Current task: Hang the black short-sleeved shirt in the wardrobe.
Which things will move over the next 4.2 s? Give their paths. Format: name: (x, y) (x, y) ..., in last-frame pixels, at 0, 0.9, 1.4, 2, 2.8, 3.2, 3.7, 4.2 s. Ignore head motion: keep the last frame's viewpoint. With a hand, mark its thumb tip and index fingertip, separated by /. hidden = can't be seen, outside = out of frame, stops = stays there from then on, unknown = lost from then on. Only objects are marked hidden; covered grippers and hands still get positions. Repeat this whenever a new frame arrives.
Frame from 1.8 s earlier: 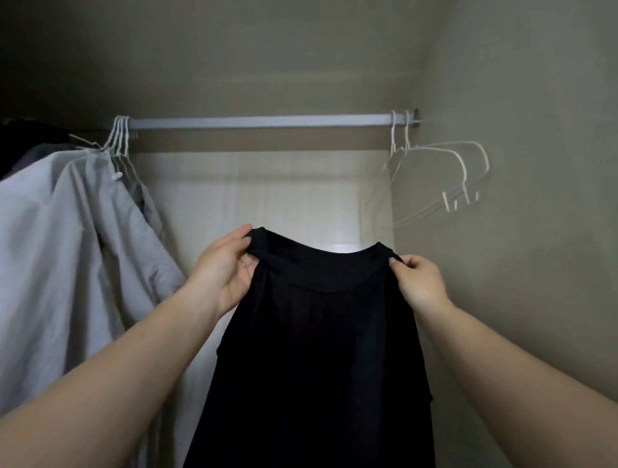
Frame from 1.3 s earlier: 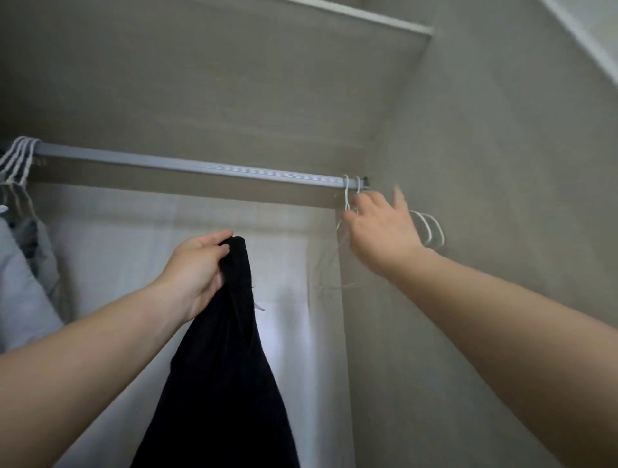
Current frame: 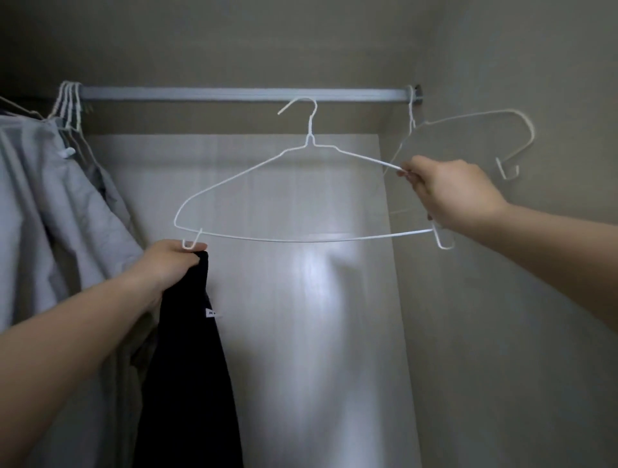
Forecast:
black short-sleeved shirt: (189, 376) outside outside outside outside outside outside outside
white wire hanger: (309, 169) (272, 234) (249, 271) (264, 281) (213, 306) (265, 318) (300, 280) (293, 278)
left hand: (194, 261)/(206, 246) (132, 302)/(178, 284) (216, 293)/(230, 281) (245, 262)/(233, 277) (199, 284)/(186, 309) (260, 292)/(243, 312) (232, 300)/(217, 322) (224, 286)/(200, 312)
right hand: (405, 167)/(405, 169) (373, 230)/(363, 218) (338, 262)/(328, 251) (267, 452)/(252, 418) (325, 403)/(355, 396) (323, 366)/(335, 354) (376, 325)/(375, 306) (363, 342)/(342, 316)

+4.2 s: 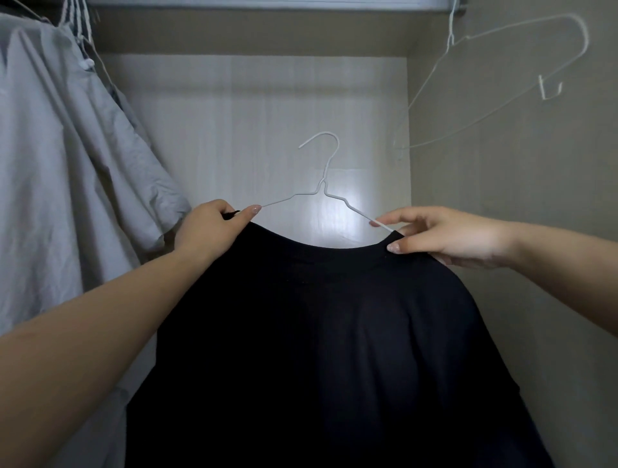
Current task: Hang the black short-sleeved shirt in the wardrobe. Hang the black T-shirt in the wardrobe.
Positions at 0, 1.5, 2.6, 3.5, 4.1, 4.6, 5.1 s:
black short-sleeved shirt: (328, 357) (137, 203) (92, 182) (151, 250) hidden hidden hidden
white wire hanger: (323, 193) outside outside (133, 25) hidden hidden hidden
left hand: (255, 202)/(234, 225) (101, 44)/(107, 31) (62, 54)/(64, 5) outside unknown
right hand: (387, 250)/(368, 229) (76, 14)/(85, 30) (59, 24)/(52, 30) outside unknown

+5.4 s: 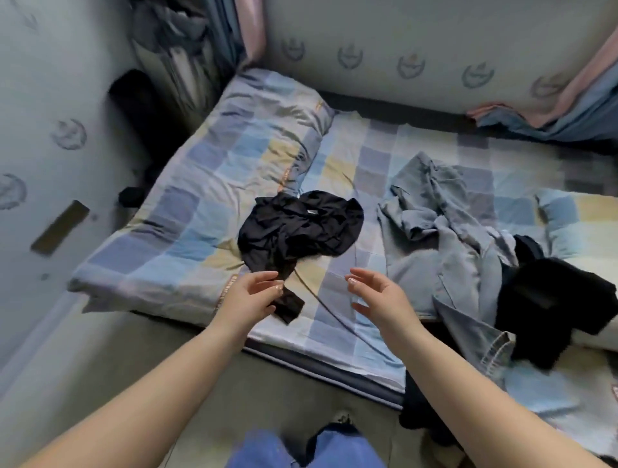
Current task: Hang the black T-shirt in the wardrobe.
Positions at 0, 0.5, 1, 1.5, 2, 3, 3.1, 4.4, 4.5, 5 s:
black T-shirt with white letters: (295, 232) (295, 232) (295, 232) (291, 232) (293, 237) (221, 164) (221, 154) (430, 244) (444, 300) hidden
left hand: (280, 287)/(277, 275) (243, 231)/(242, 223) (256, 190)/(255, 184) (288, 207)/(293, 201) (287, 208)/(296, 206) (172, 96)/(186, 94) (170, 91)/(185, 89) outside outside unknown
right hand: (348, 279)/(349, 269) (302, 221)/(301, 215) (297, 189)/(299, 186) (303, 217)/(308, 210) (322, 229)/(323, 226) (276, 152)/(286, 152) (295, 136)/(306, 133) unknown

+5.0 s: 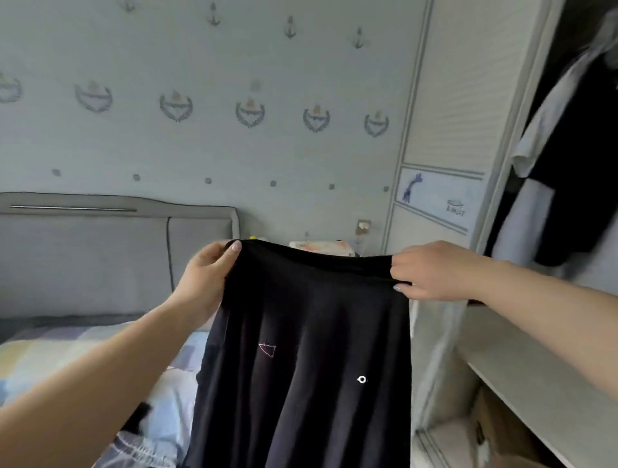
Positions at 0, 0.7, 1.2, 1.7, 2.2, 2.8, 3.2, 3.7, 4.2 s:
black T-shirt with white letters: (309, 362) (573, 286) outside outside outside outside outside outside (605, 225)
left hand: (239, 244)/(248, 250) (508, 166)/(520, 174) (586, 131)/(599, 138) (610, 100)/outside outside outside outside outside (615, 162)/outside
right hand: (389, 284)/(396, 279) outside outside outside outside outside outside outside outside

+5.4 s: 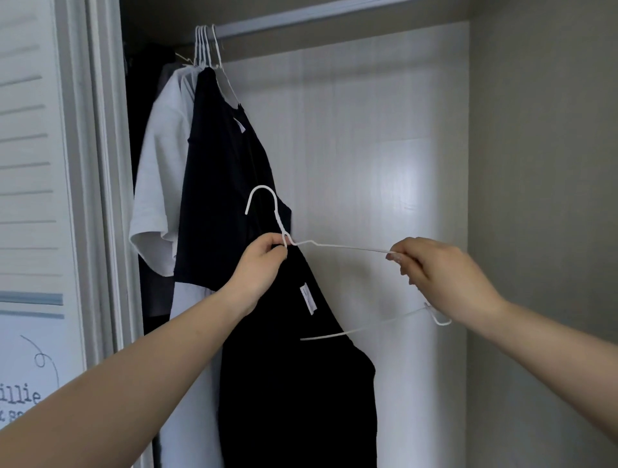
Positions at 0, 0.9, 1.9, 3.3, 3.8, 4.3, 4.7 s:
black T-shirt with white letters: (295, 381) (299, 410) (354, 393) (348, 379) (321, 310) (270, 193) (234, 157)
white wire hanger: (314, 251) (315, 243) (345, 267) (331, 235) (298, 172) (255, 58) (236, 43)
left hand: (284, 251)/(295, 248) (282, 223)/(276, 246) (331, 248)/(324, 266) (319, 241)/(296, 240) (273, 187)/(284, 195) (237, 83)/(250, 98) (222, 71)/(221, 60)
right hand: (392, 252)/(388, 260) (347, 418)/(334, 365) (412, 325)/(412, 318) (379, 294)/(364, 283) (290, 204)/(287, 197) (236, 92)/(237, 91) (220, 60)/(224, 63)

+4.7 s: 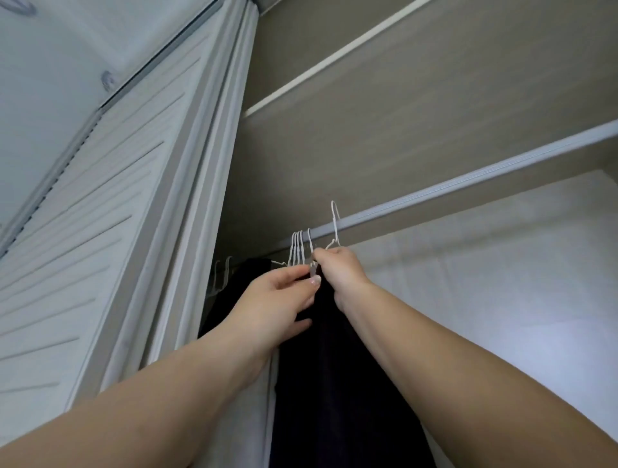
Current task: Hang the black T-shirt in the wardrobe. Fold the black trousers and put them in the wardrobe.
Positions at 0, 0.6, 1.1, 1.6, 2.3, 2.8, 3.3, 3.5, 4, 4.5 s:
black T-shirt with white letters: (338, 396) (320, 418) outside outside hidden hidden hidden hidden hidden hidden
white wire hanger: (335, 241) (312, 269) (328, 313) hidden hidden hidden hidden hidden hidden hidden
left hand: (322, 276)/(318, 263) (316, 294)/(315, 274) (308, 380)/(302, 311) unknown
right hand: (314, 259)/(320, 263) (291, 270)/(285, 285) (301, 341)/(304, 307) outside unknown

